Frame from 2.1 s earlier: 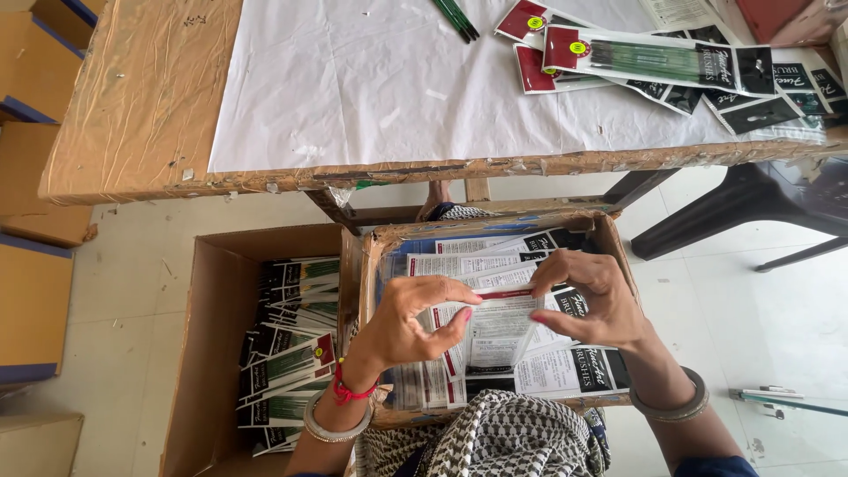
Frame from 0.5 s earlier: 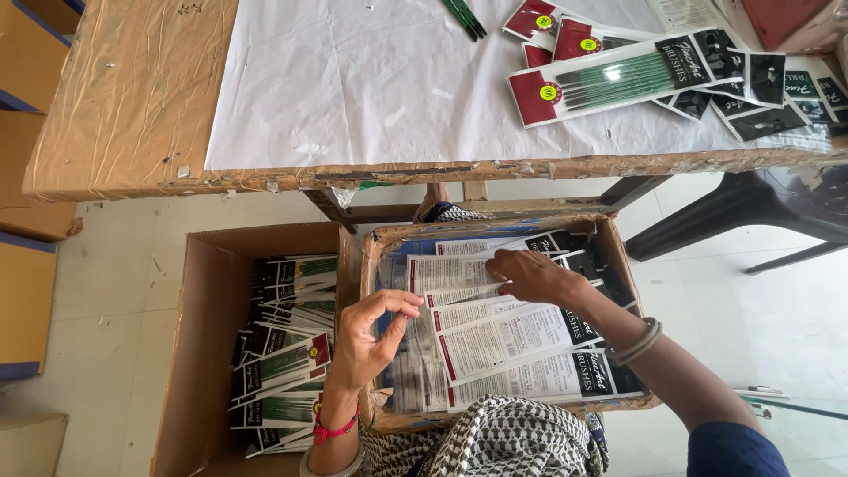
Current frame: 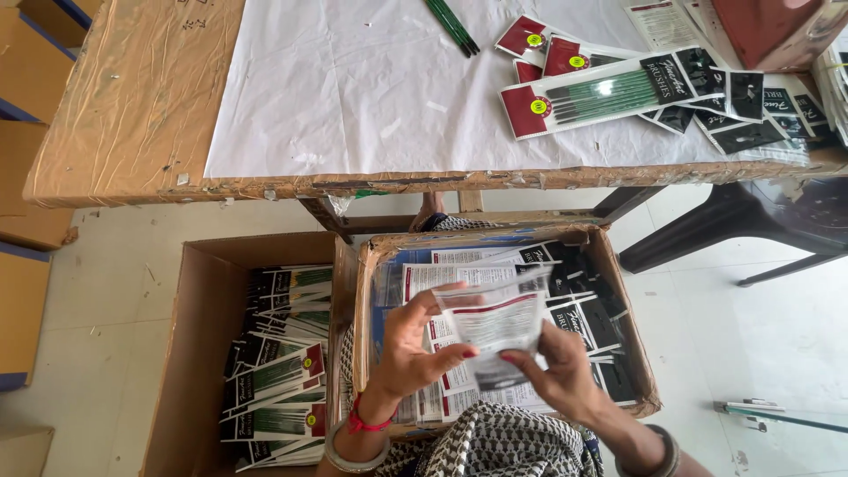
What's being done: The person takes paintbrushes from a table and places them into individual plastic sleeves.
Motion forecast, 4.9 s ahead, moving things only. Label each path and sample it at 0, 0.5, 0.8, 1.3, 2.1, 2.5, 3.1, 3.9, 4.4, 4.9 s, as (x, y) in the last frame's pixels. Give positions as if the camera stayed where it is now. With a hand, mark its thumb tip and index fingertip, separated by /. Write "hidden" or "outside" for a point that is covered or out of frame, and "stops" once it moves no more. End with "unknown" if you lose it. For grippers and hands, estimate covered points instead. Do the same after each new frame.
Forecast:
Fine Art paintbrush packet: (497, 331) (503, 337) (520, 355) (505, 347) (504, 355) (498, 341) (615, 97) (590, 74) stops
Fine Art paintbrush packet: (480, 276) (480, 276) (480, 276) (480, 276) (480, 276) (480, 276) (480, 276) (479, 284) (497, 343) (503, 355)
left hand: (468, 349)/(458, 285) (502, 307)/(517, 295) (521, 334)/(522, 325) (493, 317)/(497, 271) (466, 337)/(481, 336) (475, 332)/(473, 319) (414, 323)/(415, 326) (402, 327)/(409, 330) (486, 319)/(480, 284) (501, 311)/(509, 291)
right hand: (510, 355)/(506, 336) (521, 309)/(520, 290) (519, 321)/(519, 298) (614, 284)/(600, 265) (560, 327)/(556, 336) (539, 324)/(544, 320) (589, 171)/(592, 139) (486, 291)/(486, 270) (505, 363)/(496, 362) (513, 313)/(502, 283)

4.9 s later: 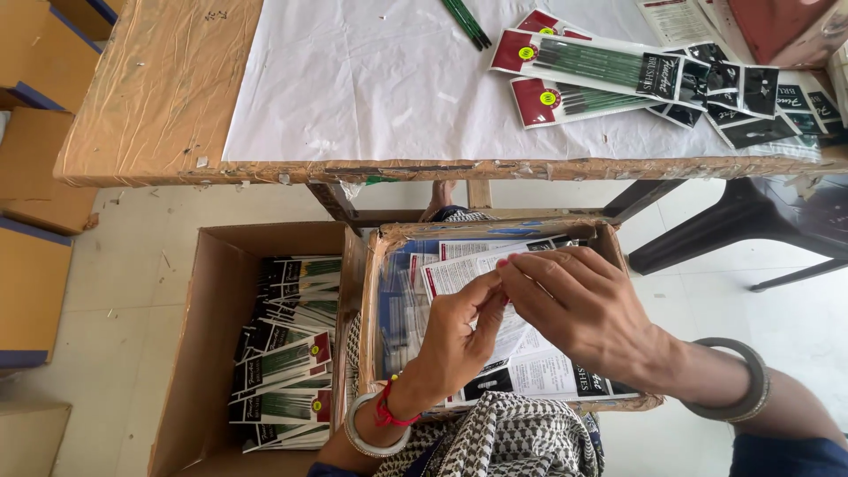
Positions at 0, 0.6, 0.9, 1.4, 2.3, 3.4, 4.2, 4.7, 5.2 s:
Fine Art paintbrush packet: (506, 331) (513, 324) (506, 332) (503, 335) (729, 261) (641, 88) stops
Fine Art paintbrush packet: hidden hidden hidden hidden (510, 296) (507, 311) (510, 313) (545, 323) (523, 322)
left hand: (506, 296)/(514, 276) (497, 302)/(511, 275) (485, 302)/(497, 283) (464, 317)/(479, 314) (429, 298)/(430, 296) (416, 299)/(418, 299) (506, 282)/(519, 272) (540, 330)/(556, 303) (504, 303)/(509, 283)
right hand: (518, 297)/(507, 267) (626, 259)/(616, 244) (548, 300)/(548, 293) (561, 305)/(557, 311) (707, 211)/(681, 195) (510, 329)/(506, 313) (547, 289)/(552, 270) (629, 274)/(626, 273) (558, 305)/(564, 299)

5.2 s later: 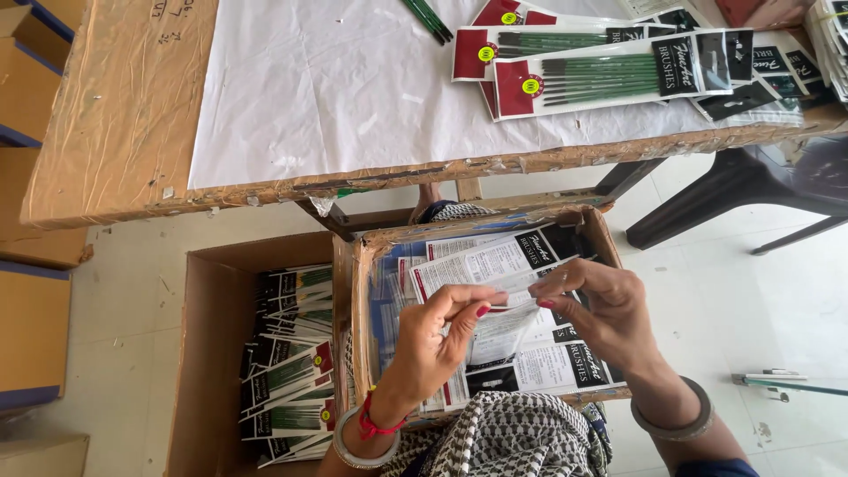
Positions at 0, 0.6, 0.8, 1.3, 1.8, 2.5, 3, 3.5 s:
Fine Art paintbrush packet: (501, 331) (494, 339) (489, 331) (700, 298) (598, 64) stops
Fine Art paintbrush packet: (490, 325) (490, 325) (490, 325) (490, 325) (494, 322) (487, 319) (487, 343) (488, 321)
left hand: (487, 307)/(491, 287) (459, 328)/(473, 323) (467, 325)/(470, 313) (424, 296)/(434, 295) (449, 322)/(452, 310) (484, 283)/(493, 277) (507, 311)/(518, 290) (471, 302)/(484, 283)
right hand: (544, 303)/(550, 297) (564, 309)/(551, 317) (536, 309)/(541, 303) (647, 252)/(628, 228) (495, 326)/(474, 285) (556, 275)/(572, 262) (527, 283)/(527, 269) (563, 283)/(548, 260)

